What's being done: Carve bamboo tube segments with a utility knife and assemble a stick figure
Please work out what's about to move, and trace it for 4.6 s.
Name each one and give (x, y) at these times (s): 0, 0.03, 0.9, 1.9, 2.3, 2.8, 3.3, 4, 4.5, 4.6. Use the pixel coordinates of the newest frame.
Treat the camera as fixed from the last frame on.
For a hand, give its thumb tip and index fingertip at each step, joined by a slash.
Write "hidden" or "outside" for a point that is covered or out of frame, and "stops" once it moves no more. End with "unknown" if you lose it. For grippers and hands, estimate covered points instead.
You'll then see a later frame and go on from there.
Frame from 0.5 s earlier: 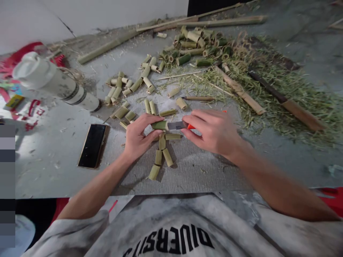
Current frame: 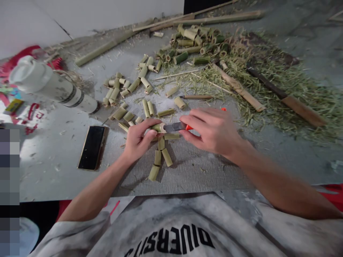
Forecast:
short green bamboo tube segment: (158, 128) (158, 128) (156, 133) (156, 130) (156, 129) (157, 131) (157, 133) (156, 136) (156, 138) (156, 138)
left hand: (157, 129)/(163, 125) (156, 129)/(162, 125) (151, 131)/(160, 136) (155, 133)/(164, 126) (154, 130)/(161, 128) (150, 131)/(162, 130) (150, 131)/(162, 136) (153, 128)/(157, 143) (157, 127)/(158, 147) (157, 128)/(157, 148)
right hand: (181, 128)/(183, 127) (181, 128)/(183, 127) (178, 132)/(182, 127) (179, 130)/(184, 127) (179, 130)/(184, 127) (178, 131)/(184, 128) (179, 133)/(183, 129) (179, 134)/(184, 131) (178, 137)/(183, 132) (178, 138)/(183, 132)

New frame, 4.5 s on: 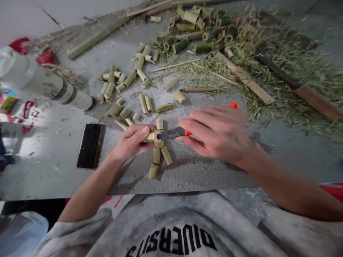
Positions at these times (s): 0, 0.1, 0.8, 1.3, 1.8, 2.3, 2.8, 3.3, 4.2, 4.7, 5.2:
short green bamboo tube segment: (153, 136) (153, 137) (153, 140) (154, 142) (150, 135) (153, 121) (157, 125) (159, 125) (156, 123) (156, 124) (159, 128)
orange utility knife: (195, 126) (195, 126) (196, 126) (196, 125) (197, 122) (192, 124) (189, 127) (189, 128) (188, 129) (187, 127) (207, 108)
left hand: (153, 126)/(156, 147) (153, 126)/(155, 147) (155, 126)/(154, 150) (155, 127)/(152, 152) (142, 128)/(155, 144) (148, 124)/(163, 126) (154, 124)/(166, 129) (153, 124)/(167, 133) (152, 125)/(164, 133) (152, 125)/(164, 133) (153, 130)/(168, 140)
right hand: (177, 136)/(183, 129) (177, 137)/(183, 129) (178, 135)/(185, 129) (180, 135)/(184, 129) (180, 127)/(185, 124) (178, 131)/(182, 128) (175, 135)/(181, 132) (173, 135)/(178, 132) (175, 136)/(180, 133) (173, 135)/(178, 132) (195, 109)/(193, 109)

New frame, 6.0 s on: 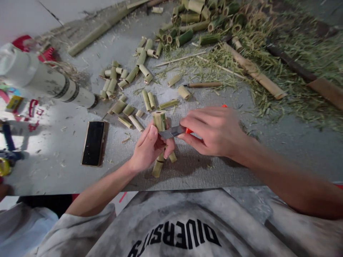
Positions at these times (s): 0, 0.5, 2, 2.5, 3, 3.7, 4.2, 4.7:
short green bamboo tube segment: (160, 121) (158, 121) (164, 110) (162, 121) (165, 124) (169, 125) (165, 125) (163, 126)
orange utility knife: (192, 125) (194, 126) (240, 75) (192, 123) (200, 117) (214, 113) (203, 128) (229, 92)
left hand: (154, 124)/(168, 133) (154, 127)/(169, 136) (162, 106)/(170, 122) (158, 119)/(169, 131) (161, 120)/(171, 133) (165, 126)/(176, 129) (166, 126)/(170, 119) (167, 131)/(168, 115)
right hand: (178, 134)/(184, 130) (178, 134)/(185, 127) (215, 75)/(214, 89) (178, 132)/(185, 129) (178, 127)/(189, 123) (189, 122)/(191, 108) (201, 117)/(190, 124) (215, 91)/(213, 89)

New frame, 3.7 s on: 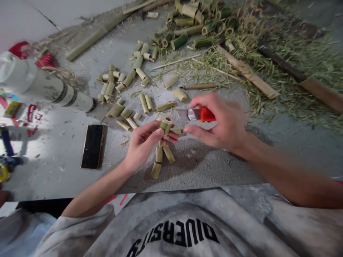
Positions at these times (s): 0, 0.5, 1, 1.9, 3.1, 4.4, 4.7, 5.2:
short green bamboo tube segment: (166, 127) (161, 127) (159, 128) (178, 117) stops
orange utility knife: (208, 114) (199, 128) (222, 94) (219, 105) (203, 110) stops
left hand: (162, 128)/(173, 130) (162, 128)/(166, 121) (163, 133)/(164, 117) (172, 117)/(184, 118) (180, 112)/(170, 119) stops
right hand: (184, 124)/(186, 110) (197, 119)/(186, 125) (209, 92)/(207, 91) (200, 102)/(194, 104) (186, 115)/(188, 116) (186, 117)/(190, 116) (189, 113)/(188, 114) (186, 115)/(187, 116)

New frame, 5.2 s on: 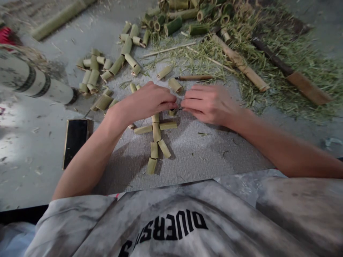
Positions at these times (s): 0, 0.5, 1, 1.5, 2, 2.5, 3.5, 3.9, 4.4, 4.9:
short green bamboo tube segment: (173, 111) (173, 111) (175, 108) (172, 110) (169, 107) (169, 106) (170, 106) (175, 97) (173, 95) (157, 96)
orange utility knife: (197, 102) (197, 102) (198, 100) (199, 102) (199, 102) (198, 100) (198, 101) (198, 100) (205, 102) (207, 109)
left hand: (178, 104)/(166, 112) (176, 104)/(165, 111) (178, 109)/(169, 112) (172, 109)/(172, 114) (171, 104)/(169, 106) (171, 108)/(167, 111) (170, 102)/(168, 104) (172, 91)/(172, 91) (166, 89)/(168, 84) (151, 100)/(149, 96)
right hand: (182, 108)/(182, 108) (184, 107)/(184, 109) (182, 111)/(183, 112) (182, 112)/(183, 111) (186, 107)/(186, 108) (182, 105)/(181, 108) (181, 110)/(178, 111) (184, 109)/(183, 111) (192, 103)/(189, 105) (187, 111)/(200, 113)

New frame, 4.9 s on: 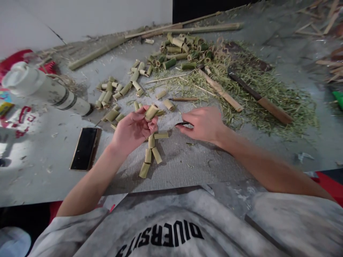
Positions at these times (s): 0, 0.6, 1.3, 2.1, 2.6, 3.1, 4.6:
short green bamboo tube segment: (152, 112) (153, 124) (159, 133) (155, 131) stops
orange utility knife: (193, 124) (194, 118) (189, 124) (180, 134) (180, 136) (179, 134) (180, 131)
left hand: (147, 115)/(146, 112) (156, 134)/(159, 120) (161, 128)/(166, 127) (172, 148)/(158, 127) (172, 148)/(159, 127) (173, 146)/(161, 129) (171, 138)/(161, 130)
right hand: (177, 124)/(188, 127) (180, 117)/(183, 119) (180, 126)/(178, 127) (173, 138)/(175, 138) (172, 140)/(173, 139) (171, 139)/(173, 138) (170, 135)/(174, 135)

